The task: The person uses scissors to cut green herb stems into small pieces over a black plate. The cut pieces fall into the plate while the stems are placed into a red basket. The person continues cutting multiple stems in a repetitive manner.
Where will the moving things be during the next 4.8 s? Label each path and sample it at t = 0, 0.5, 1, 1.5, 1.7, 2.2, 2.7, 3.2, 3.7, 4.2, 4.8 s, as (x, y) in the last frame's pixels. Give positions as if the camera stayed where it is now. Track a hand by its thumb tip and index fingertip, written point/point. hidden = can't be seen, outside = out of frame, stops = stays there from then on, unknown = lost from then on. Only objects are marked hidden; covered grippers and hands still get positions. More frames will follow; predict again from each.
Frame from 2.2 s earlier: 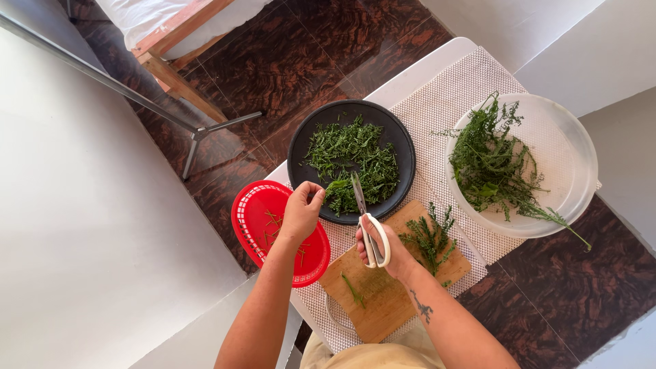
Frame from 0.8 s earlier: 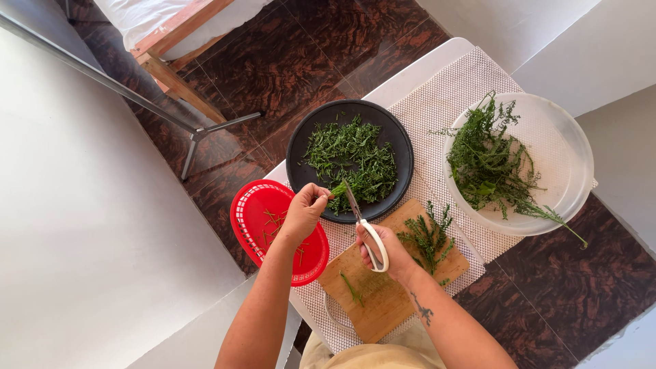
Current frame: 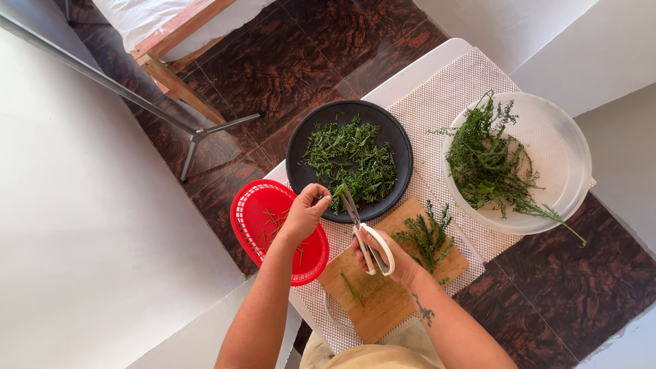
white-handled scissors: (363, 232) (364, 232) (371, 229) (381, 214) (383, 205) (379, 196) (379, 195) (382, 194) (389, 195) (371, 230) (362, 235)
small green herb sprig: (335, 194) (334, 195) (339, 188) (336, 189) (337, 186) (336, 181) (337, 182) (339, 183) (340, 183) (337, 190) (340, 191)
left hand: (330, 197)/(329, 198) (331, 199)/(329, 200) (328, 191)/(331, 194) (327, 189)/(323, 190) (328, 187)/(325, 188) (329, 181)/(326, 182) (331, 182)/(328, 183) (334, 182)/(329, 183) (332, 177)/(329, 179) (330, 180)/(331, 184) (332, 183)/(335, 186)
right hand: (362, 227)/(356, 247) (357, 231)/(360, 249) (359, 230)/(372, 243) (373, 225)/(397, 223) (378, 216)/(397, 209) (370, 212)/(396, 200) (372, 210)/(395, 200) (384, 204)/(395, 194) (382, 208)/(409, 203) (365, 232)/(369, 246) (361, 227)/(358, 251)

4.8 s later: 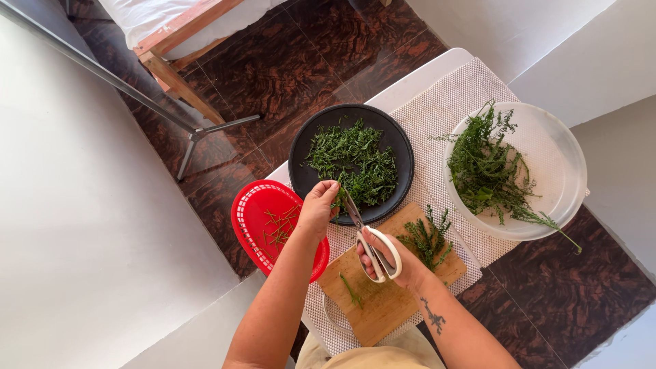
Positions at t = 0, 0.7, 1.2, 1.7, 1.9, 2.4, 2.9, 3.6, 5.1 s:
right hand: (365, 227)/(361, 251) (365, 226)/(362, 250) (360, 230)/(361, 251) (357, 234)/(362, 251) (357, 234)/(362, 250) (356, 236)/(360, 248) (364, 229)/(367, 246) (363, 243)/(370, 257) (364, 238)/(369, 253)

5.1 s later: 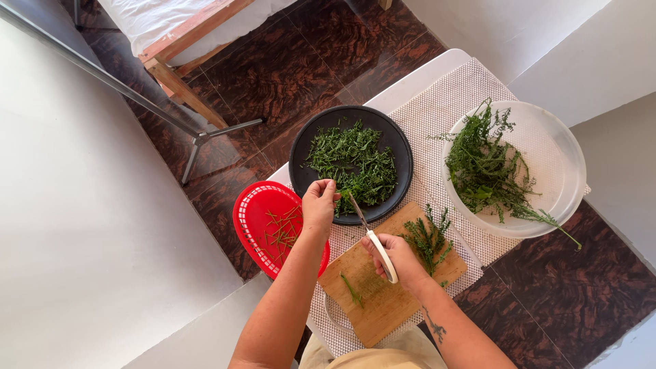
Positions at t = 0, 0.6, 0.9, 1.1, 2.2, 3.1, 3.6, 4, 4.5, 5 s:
white-handled scissors: (372, 237) (375, 237) (377, 237) (377, 238) (356, 209) (371, 211) (384, 205) (385, 205) (387, 210) (381, 210)
left hand: (333, 182)/(335, 183) (334, 183)/(337, 185) (337, 186)/(339, 188) (340, 189)/(342, 191) (333, 191)/(335, 194) (342, 199)/(348, 201) (345, 197)/(349, 199) (346, 192)/(349, 194) (342, 190)/(346, 191) (345, 194)/(350, 196)
right hand: (364, 238)/(369, 253) (366, 238)/(373, 252) (371, 236)/(376, 256) (371, 235)/(374, 255) (345, 227)/(352, 221) (358, 221)/(370, 226) (377, 216)/(394, 203) (381, 213)/(395, 207) (375, 222)/(398, 222) (370, 222)/(392, 218)

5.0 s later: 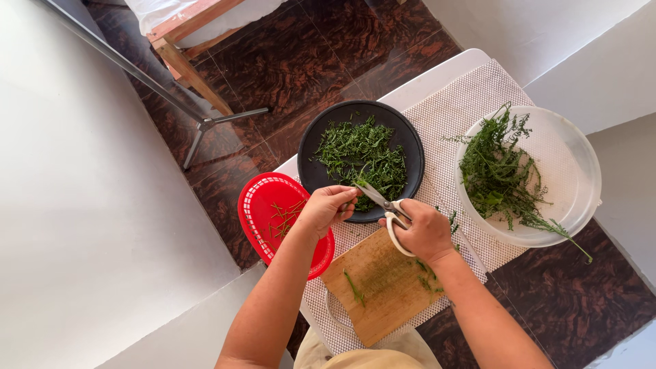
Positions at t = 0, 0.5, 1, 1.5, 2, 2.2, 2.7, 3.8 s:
white-handled scissors: (391, 209) (393, 208) (398, 204) (399, 211) (364, 230) (346, 239) (329, 247) (323, 252)
small green herb sprig: (361, 183) (353, 181) (367, 177) (362, 171) (331, 197) (314, 212) (292, 234) (293, 226)
left hand: (354, 190)/(358, 193) (347, 184)/(348, 186) (365, 194)/(365, 192) (352, 181)/(351, 181) (319, 211)/(319, 210) (304, 226)/(305, 225) (282, 251)/(285, 251) (288, 233)/(293, 235)
right hand: (379, 220)/(400, 218) (382, 219)/(405, 222) (390, 215)/(412, 210) (388, 220)/(405, 235) (359, 232)/(365, 248) (340, 242)/(350, 256) (322, 251)/(335, 264) (317, 255)/(330, 268)

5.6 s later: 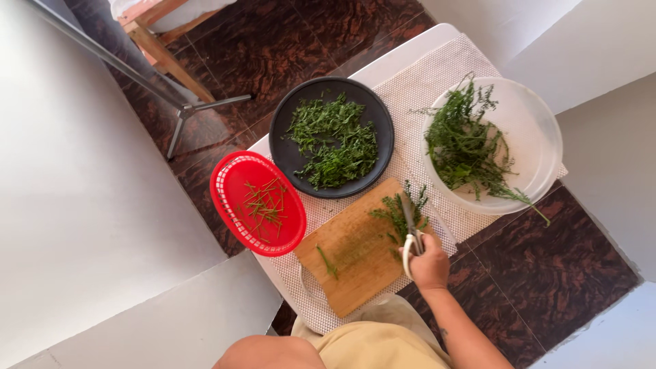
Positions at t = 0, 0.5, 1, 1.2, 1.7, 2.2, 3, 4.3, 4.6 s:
white-handled scissors: (412, 234) (413, 232) (423, 205) (415, 187) (389, 167) (370, 197) (347, 203) (351, 194) (352, 191)
branching green herb sprig: (395, 216) (396, 214) (401, 198) (393, 175) (352, 157) (325, 134) (323, 124) (329, 119) (330, 118)
right hand: (400, 247)/(415, 242) (401, 246)/(410, 242) (397, 223)/(405, 218) (391, 206)/(399, 201) (361, 189)/(369, 181) (360, 202)/(356, 213) (339, 203)/(339, 216) (343, 196)/(347, 209) (343, 196)/(349, 207)

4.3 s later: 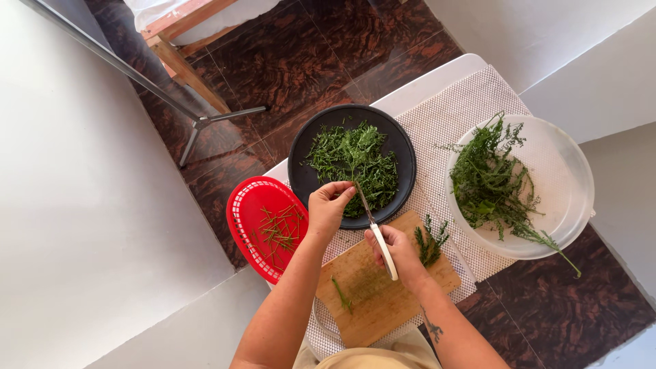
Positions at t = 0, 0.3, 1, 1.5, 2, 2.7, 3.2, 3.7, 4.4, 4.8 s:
white-handled scissors: (375, 229) (376, 225) (378, 224) (377, 222) (377, 219) (369, 223) (369, 222) (387, 213) (389, 208) (384, 213)
branching green herb sprig: (356, 154) (356, 153) (364, 153) (374, 142) (358, 143) (353, 147) (350, 146) (354, 148) (353, 152) (356, 153)
left hand: (353, 189)/(353, 183) (352, 187)/(352, 183) (339, 180)/(338, 181) (344, 180)/(344, 181) (345, 182)/(349, 182) (341, 183)/(345, 183) (341, 182)/(345, 183) (343, 187)/(348, 187) stops
right hand: (367, 230)/(371, 243) (367, 230)/(373, 242) (371, 229)/(377, 243) (373, 223)/(373, 241) (372, 219)/(372, 236) (362, 227)/(366, 238) (359, 230)/(370, 242) (380, 214)/(379, 229) (382, 211)/(384, 228) (377, 216)/(381, 229)

